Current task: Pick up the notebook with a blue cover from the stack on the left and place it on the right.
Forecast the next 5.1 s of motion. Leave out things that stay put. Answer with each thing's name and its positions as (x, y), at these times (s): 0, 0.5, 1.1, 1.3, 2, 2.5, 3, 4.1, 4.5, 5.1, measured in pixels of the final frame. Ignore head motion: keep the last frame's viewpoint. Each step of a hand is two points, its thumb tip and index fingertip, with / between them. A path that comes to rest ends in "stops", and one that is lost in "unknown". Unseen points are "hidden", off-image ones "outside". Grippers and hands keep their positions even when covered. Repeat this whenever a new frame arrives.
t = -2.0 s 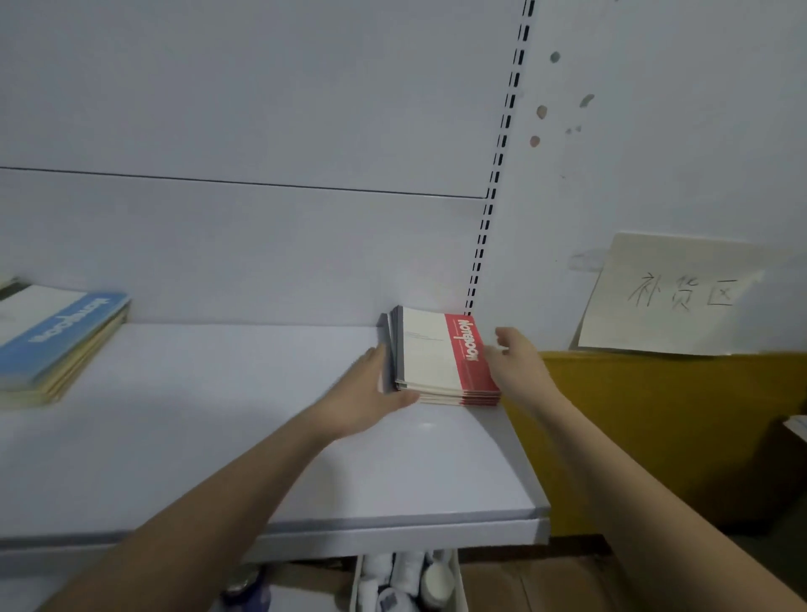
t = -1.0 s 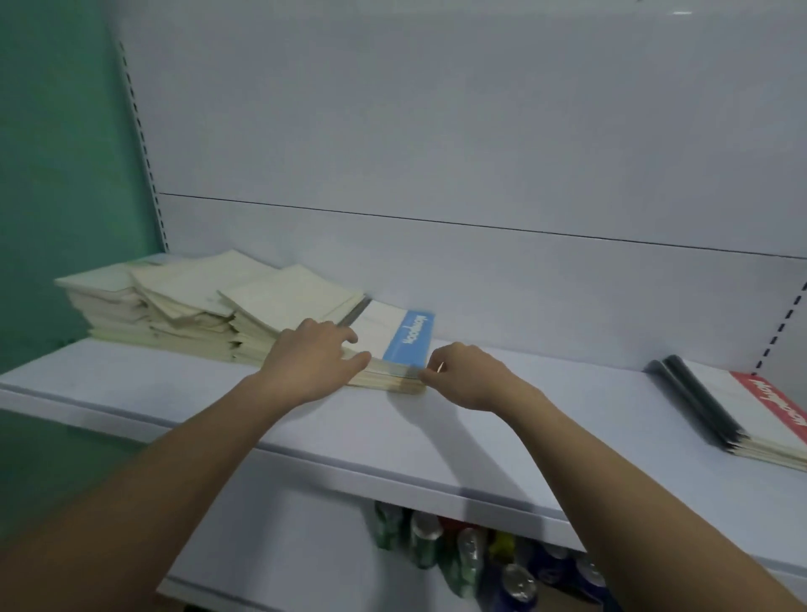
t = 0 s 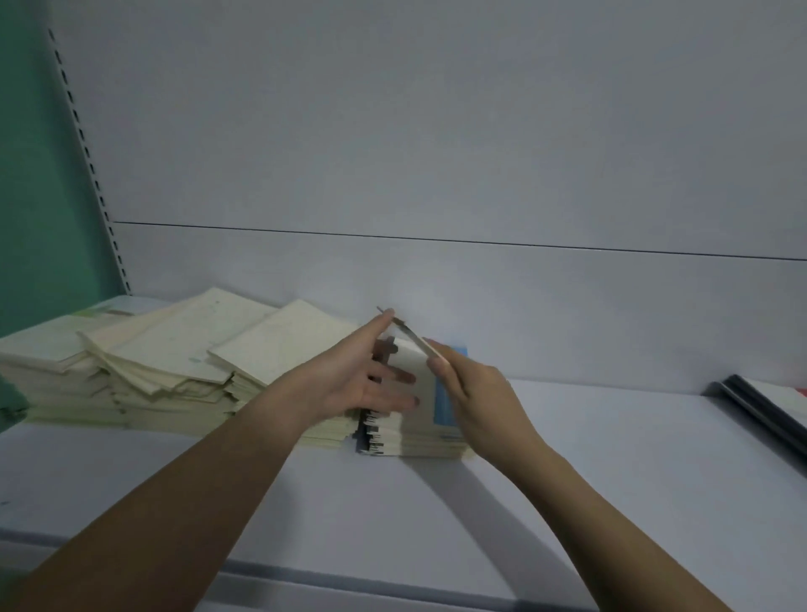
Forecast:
blue and white notebooks: (414, 337) (366, 334) (338, 345) (355, 352) (324, 360) (343, 383) (416, 405) (699, 437) (708, 438) (712, 438)
left hand: (402, 316)/(411, 356) (325, 333)/(330, 298) (290, 341)/(300, 309) (324, 327)/(335, 329) (283, 357)/(284, 327) (292, 357)/(296, 342) (374, 410)/(364, 373) (733, 484)/(673, 423) (739, 489)/(678, 440) (719, 478)/(681, 439)
right hand: (435, 352)/(411, 338) (425, 370)/(418, 383) (466, 342)/(458, 371) (363, 376)/(352, 353) (378, 433)/(400, 395) (404, 352)/(385, 377) (446, 442)/(482, 408) (751, 446)/(767, 432) (781, 494)/(754, 449) (789, 493)/(754, 464)

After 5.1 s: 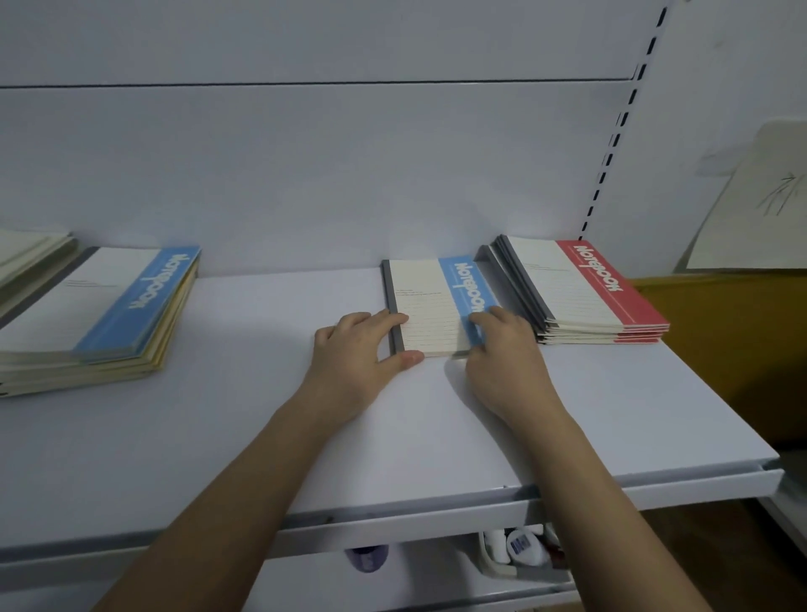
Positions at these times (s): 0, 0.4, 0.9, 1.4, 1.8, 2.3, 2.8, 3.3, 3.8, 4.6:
blue and white notebooks: (441, 305) (422, 303) stops
blue and white notebooks: (101, 302) (101, 302) (101, 302) (81, 294) outside outside outside outside outside outside
left hand: (420, 347)/(405, 312) (330, 297)/(328, 276) outside outside outside outside outside outside outside outside
right hand: (488, 349)/(472, 325) (411, 306)/(394, 307) outside/(45, 306) outside/(38, 328) outside outside/(27, 316) outside outside outside/(46, 329) outside

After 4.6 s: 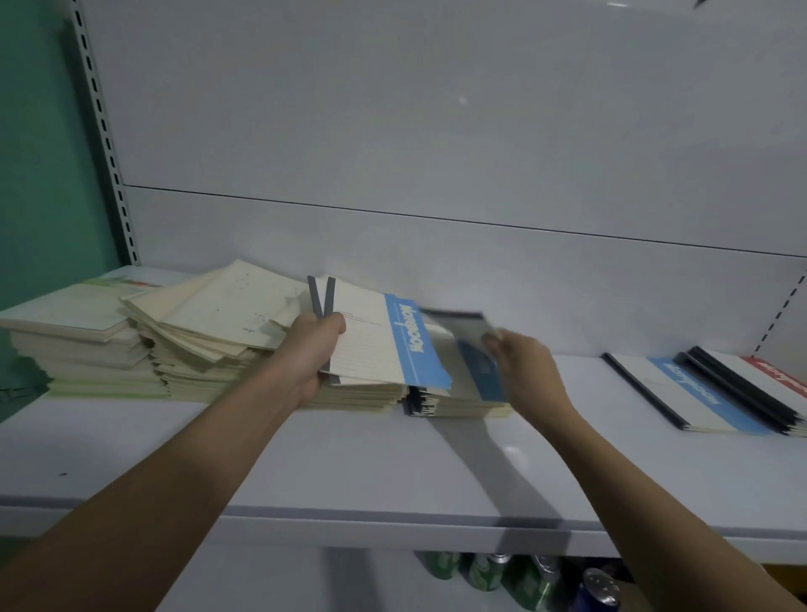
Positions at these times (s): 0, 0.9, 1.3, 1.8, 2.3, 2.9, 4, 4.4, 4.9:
blue and white notebooks: (376, 338) (578, 377) (702, 414) (695, 393) (697, 391) (697, 391) (687, 390) stops
blue and white notebooks: hidden (446, 362) (446, 362) (446, 362) (446, 362) (446, 362) (453, 355) (441, 329) (392, 313)
left hand: (341, 327)/(354, 323) (551, 362)/(536, 353) (682, 419)/(658, 400) (672, 400)/(654, 400) (678, 400)/(664, 400) (714, 426)/(661, 382) (414, 346)/(413, 343) (452, 297)/(462, 334) (392, 318)/(388, 291)
right hand: (491, 337)/(490, 365) (631, 397)/(637, 388) (767, 433)/(754, 408) (729, 407)/(730, 391) (725, 416)/(724, 410) (757, 447)/(743, 415) (446, 401)/(444, 368) (475, 352)/(450, 328) (487, 356)/(470, 344)

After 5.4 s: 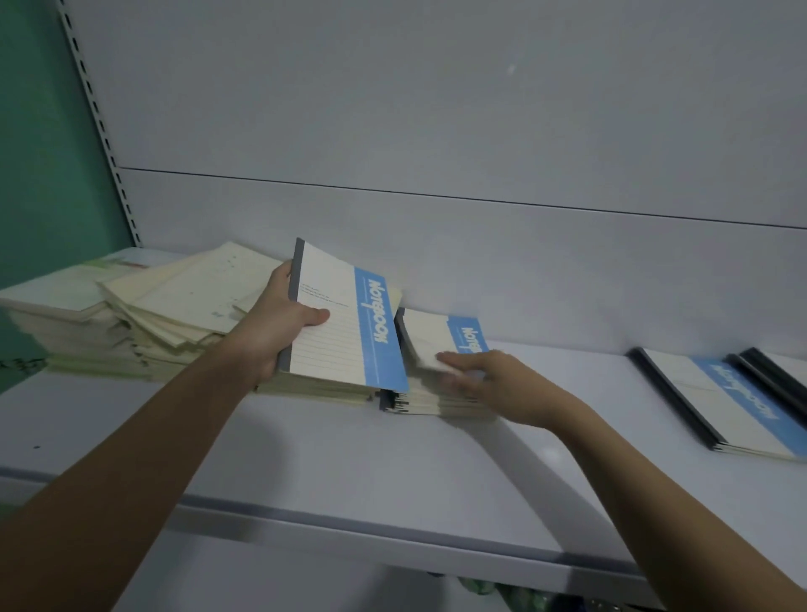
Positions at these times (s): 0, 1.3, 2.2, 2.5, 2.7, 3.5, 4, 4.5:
blue and white notebooks: (343, 319) (338, 314) (474, 344) (554, 381) (594, 398) (738, 401) (734, 401) (731, 399)
left hand: (329, 309)/(311, 262) (298, 302)/(303, 281) (431, 333)/(424, 314) (525, 394)/(529, 358) (574, 424)/(577, 379) (759, 433)/(727, 409) (763, 451)/(707, 400) (757, 446)/(716, 398)
right hand: (442, 373)/(439, 369) (432, 370)/(434, 366) (513, 369)/(533, 357) (599, 412)/(598, 384) (655, 428)/(648, 399) (786, 438)/(768, 427) (775, 437)/(768, 417) (771, 433)/(777, 423)

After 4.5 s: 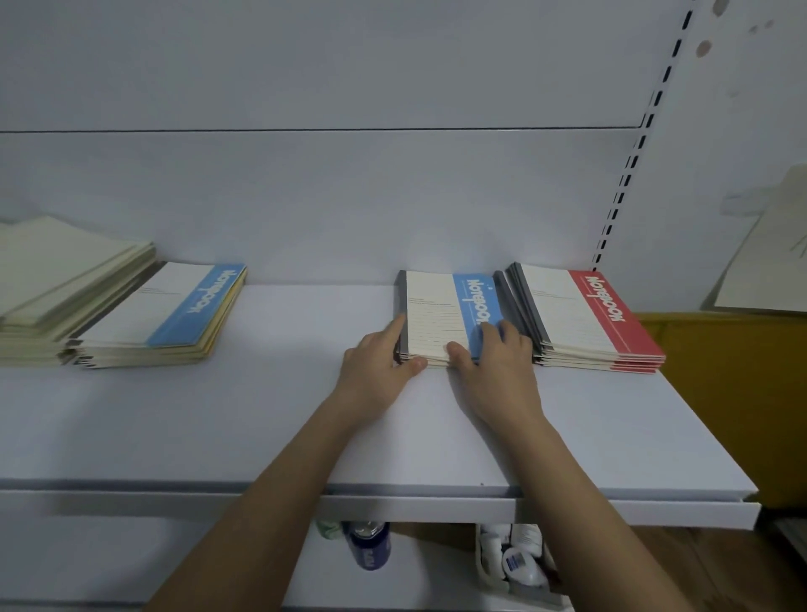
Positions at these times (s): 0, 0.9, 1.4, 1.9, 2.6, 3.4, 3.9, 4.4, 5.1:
blue and white notebooks: (164, 304) (164, 304) (160, 299) (80, 279) (23, 269) (26, 299) (43, 297) (65, 295) (155, 292)
left hand: (426, 357)/(419, 316) (34, 293)/(54, 280) outside/(11, 291) (15, 264)/(64, 271) outside outside outside outside (51, 275)/(41, 254)
right hand: (456, 343)/(479, 333) (95, 335)/(125, 303) (75, 350)/(125, 339) outside (89, 357)/(130, 330) outside (92, 355)/(122, 336) (40, 258)/(41, 262) (104, 306)/(162, 287)

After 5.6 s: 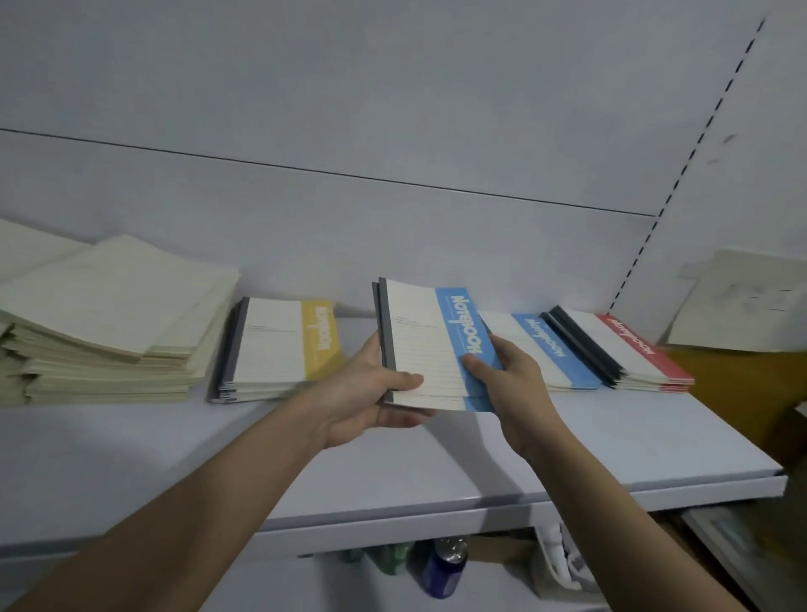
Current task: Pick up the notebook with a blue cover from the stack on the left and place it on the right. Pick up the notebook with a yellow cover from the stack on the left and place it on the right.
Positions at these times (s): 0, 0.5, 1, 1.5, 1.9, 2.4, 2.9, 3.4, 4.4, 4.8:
blue and white notebooks: (435, 346) (526, 334) (525, 347) (529, 345) stops
yellow and white notebooks: (285, 343) (285, 343) (285, 343) (285, 343) (285, 343) (285, 343) (278, 293) (207, 282) (181, 300) (156, 295)
left hand: (424, 382)/(419, 337) (527, 354)/(517, 337) (538, 384)/(500, 330) (546, 382)/(527, 342) (406, 361)/(383, 345) (169, 358)/(168, 339) (226, 271)/(255, 320) (146, 275)/(155, 242) (144, 266)/(157, 261) (97, 280)/(97, 248)
right hand: (465, 355)/(470, 341) (579, 347)/(574, 324) (562, 358)/(565, 355) (568, 356)/(571, 335) (436, 346)/(423, 330) (240, 400)/(268, 353) (284, 323)/(263, 305) (280, 351)/(294, 332) (157, 375)/(135, 324) (240, 365)/(269, 328)

